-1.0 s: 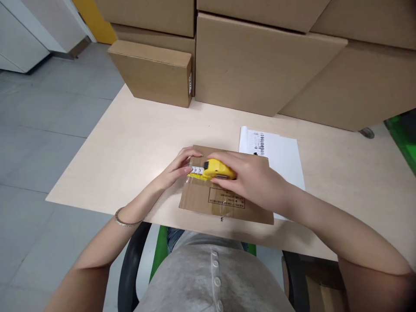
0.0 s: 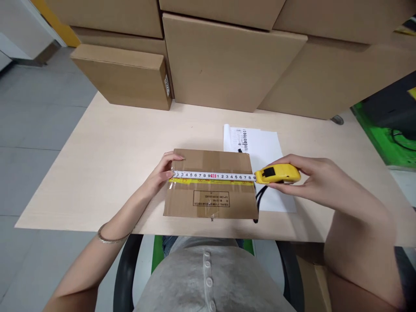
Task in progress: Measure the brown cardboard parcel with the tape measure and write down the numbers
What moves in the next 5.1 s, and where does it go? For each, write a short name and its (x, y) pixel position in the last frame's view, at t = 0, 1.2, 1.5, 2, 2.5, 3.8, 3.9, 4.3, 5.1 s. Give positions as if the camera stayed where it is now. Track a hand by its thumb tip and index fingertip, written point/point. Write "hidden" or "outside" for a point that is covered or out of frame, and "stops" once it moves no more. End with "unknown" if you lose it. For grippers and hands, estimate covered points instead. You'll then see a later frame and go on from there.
brown SF Express parcel with yellow tape: (211, 184) (209, 184) (224, 176) (226, 189) hidden (226, 185) (227, 184) (215, 179) (219, 190)
yellow tape measure: (280, 174) (281, 171) (313, 201) (304, 161) (189, 172) (287, 176) (244, 173) (274, 161) (258, 131)
left hand: (172, 172)/(181, 160) (156, 153)/(186, 147) (167, 163)/(173, 134) (178, 176)/(189, 164) unknown
right hand: (266, 182)/(265, 174) (278, 155)/(278, 174) (309, 183)/(304, 200) (284, 171)/(292, 151) (180, 186)/(180, 171) (263, 192)/(272, 177) (230, 190)/(238, 173) (247, 179)/(257, 156) (237, 140)/(242, 124)

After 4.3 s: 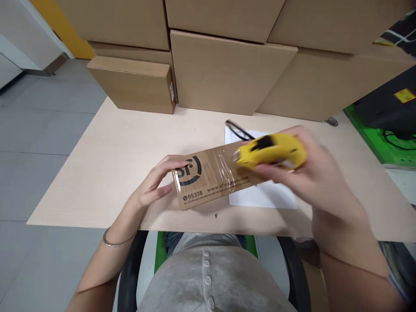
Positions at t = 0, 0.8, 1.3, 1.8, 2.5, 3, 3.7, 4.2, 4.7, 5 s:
brown SF Express parcel with yellow tape: (220, 173) (224, 180) (224, 182) (223, 179) (226, 183) (225, 182) (219, 184) (217, 187) stops
yellow tape measure: (273, 153) (258, 128) (226, 139) (268, 143) (218, 142) (251, 137) (275, 177) (233, 157) (227, 184) (226, 185)
left hand: (172, 189)/(187, 165) (176, 165)/(197, 145) (200, 140)/(211, 141) (205, 143)/(214, 138) (191, 137)/(212, 133) (222, 239)/(227, 215) (186, 170)/(188, 155) (181, 171)/(186, 158) (181, 172)/(185, 156) (180, 173)/(184, 155)
right hand: (250, 169)/(258, 150) (240, 136)/(244, 123) (217, 151)/(217, 138) (255, 156)/(258, 141) (207, 155)/(217, 141) (253, 126)/(244, 136) (263, 175)/(269, 176) (233, 159)/(229, 156) (228, 183)/(234, 175) (256, 156)/(265, 169)

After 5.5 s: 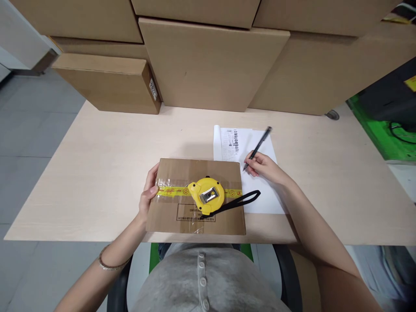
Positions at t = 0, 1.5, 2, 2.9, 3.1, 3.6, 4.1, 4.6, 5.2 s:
black pen: (257, 148) (266, 177) stops
right hand: (243, 160)/(247, 164) (238, 181)/(245, 180) stops

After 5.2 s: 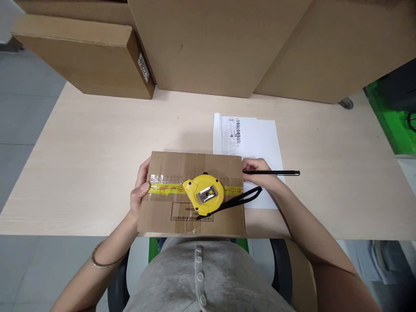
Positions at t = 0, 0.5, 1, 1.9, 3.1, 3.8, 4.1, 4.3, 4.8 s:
yellow tape measure: (205, 193) (205, 193) (205, 193) (213, 190) (265, 192) (277, 188) (215, 183) (177, 179) (281, 160)
black pen: (272, 172) (271, 171) (268, 155) (225, 152) stops
left hand: (149, 180)/(154, 158) (149, 181)/(155, 157) (149, 180)/(155, 158) (127, 168)/(167, 163) (150, 185)/(165, 167) (150, 184)/(163, 167) (151, 184)/(164, 166) (137, 179)/(164, 163) (138, 162)/(168, 163)
right hand: (235, 175)/(245, 174) (235, 175)/(245, 175) (240, 164)/(250, 173) (196, 200)/(204, 177) (261, 204)/(246, 184) (262, 201)/(263, 183) (202, 197)/(195, 181) (162, 197)/(155, 183) (270, 151)/(261, 161)

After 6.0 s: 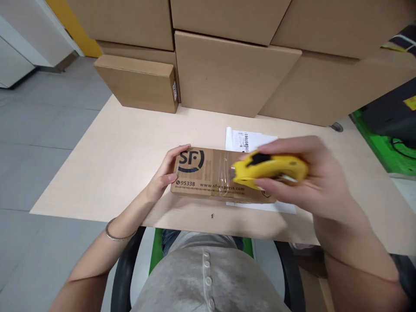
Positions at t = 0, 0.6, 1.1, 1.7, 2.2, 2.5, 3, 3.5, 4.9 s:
brown SF Express parcel with yellow tape: (223, 175) (222, 177) (222, 174) (222, 175) (224, 176) (213, 163) (219, 175) (216, 176) (221, 176)
yellow tape measure: (272, 171) (229, 167) (304, 178) (302, 177) (204, 161) (285, 159) (251, 134) (224, 127) (255, 136)
left hand: (176, 176)/(187, 149) (178, 164)/(187, 154) (177, 163)/(185, 154) (178, 163)/(186, 153) (167, 167)/(185, 153) (169, 182)/(175, 158) (213, 227)/(219, 193) (169, 127)/(194, 128) (199, 142)/(203, 134)
right hand: (250, 181)/(250, 150) (218, 177)/(211, 160) (291, 183)/(287, 172) (284, 183)/(285, 174) (200, 174)/(203, 156) (283, 148)/(285, 157) (247, 126)/(247, 136) (212, 138)/(215, 120) (242, 146)/(245, 136)

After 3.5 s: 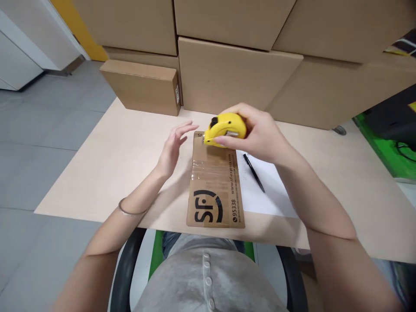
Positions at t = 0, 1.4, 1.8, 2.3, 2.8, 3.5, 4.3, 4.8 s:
yellow tape measure: (226, 130) (256, 139) (213, 137) (241, 137) (275, 173) (223, 189) stops
black pen: (254, 173) (254, 173) (254, 173) (254, 173) (254, 173) (254, 173) (274, 164) (280, 180)
left hand: (171, 130)/(195, 131) (200, 144)/(204, 137) (189, 137)/(204, 131) (208, 240)/(210, 221) (177, 164)/(182, 154) (182, 163)/(185, 157) (180, 163)/(182, 152) (180, 164)/(181, 153)
right hand: (213, 141)/(216, 123) (243, 149)/(246, 139) (206, 148)/(212, 135) (244, 122)/(241, 133) (270, 163)/(270, 169) (219, 182)/(226, 178) (252, 172)/(255, 177) (246, 180)/(256, 182)

